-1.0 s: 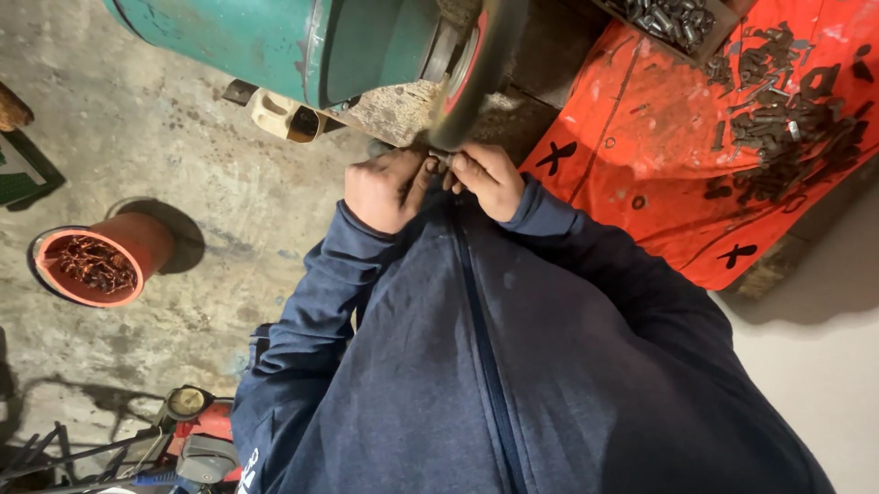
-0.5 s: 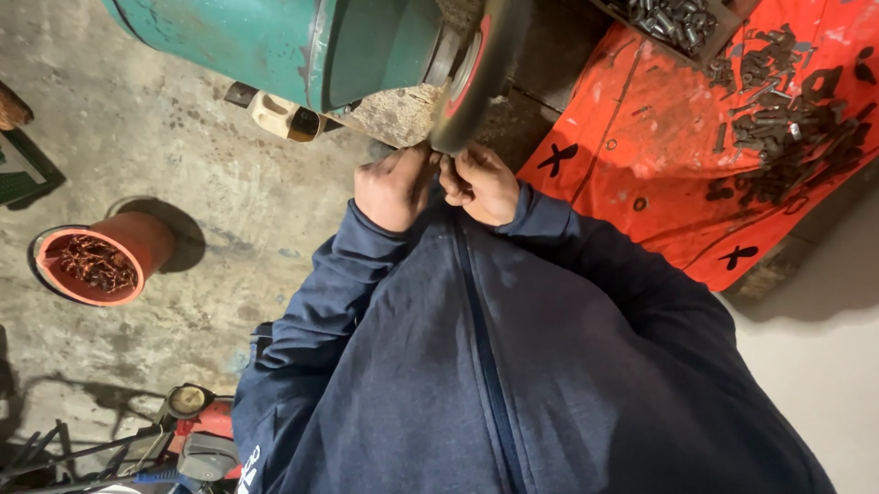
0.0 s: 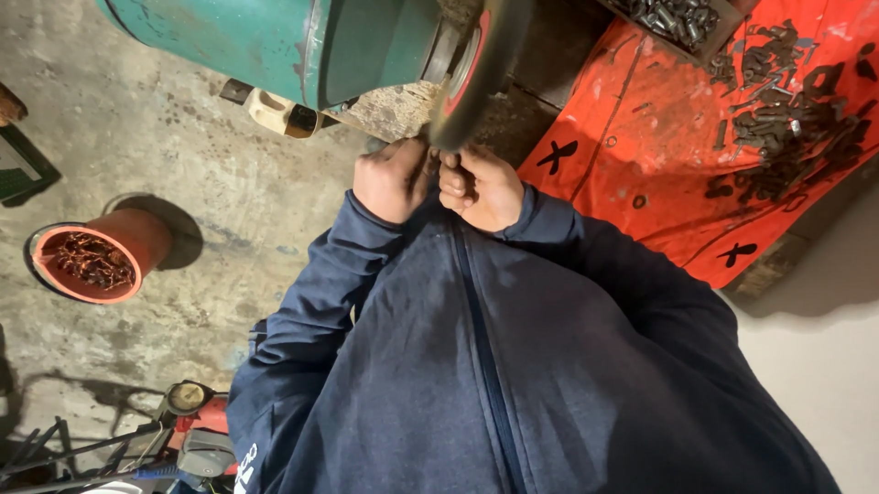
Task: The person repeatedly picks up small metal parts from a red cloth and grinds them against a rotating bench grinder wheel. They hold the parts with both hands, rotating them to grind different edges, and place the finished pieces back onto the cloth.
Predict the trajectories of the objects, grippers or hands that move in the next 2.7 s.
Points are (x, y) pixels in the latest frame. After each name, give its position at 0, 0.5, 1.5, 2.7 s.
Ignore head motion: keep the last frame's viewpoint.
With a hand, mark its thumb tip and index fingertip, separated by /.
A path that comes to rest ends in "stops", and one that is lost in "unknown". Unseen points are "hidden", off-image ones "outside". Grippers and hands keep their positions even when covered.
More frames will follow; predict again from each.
left hand: (431, 155)/(421, 156) (430, 161)/(425, 158) (432, 155)/(427, 148) (438, 151)/(448, 149)
right hand: (465, 142)/(455, 162) (458, 150)/(445, 162) (465, 142)/(453, 169) (448, 153)/(450, 136)

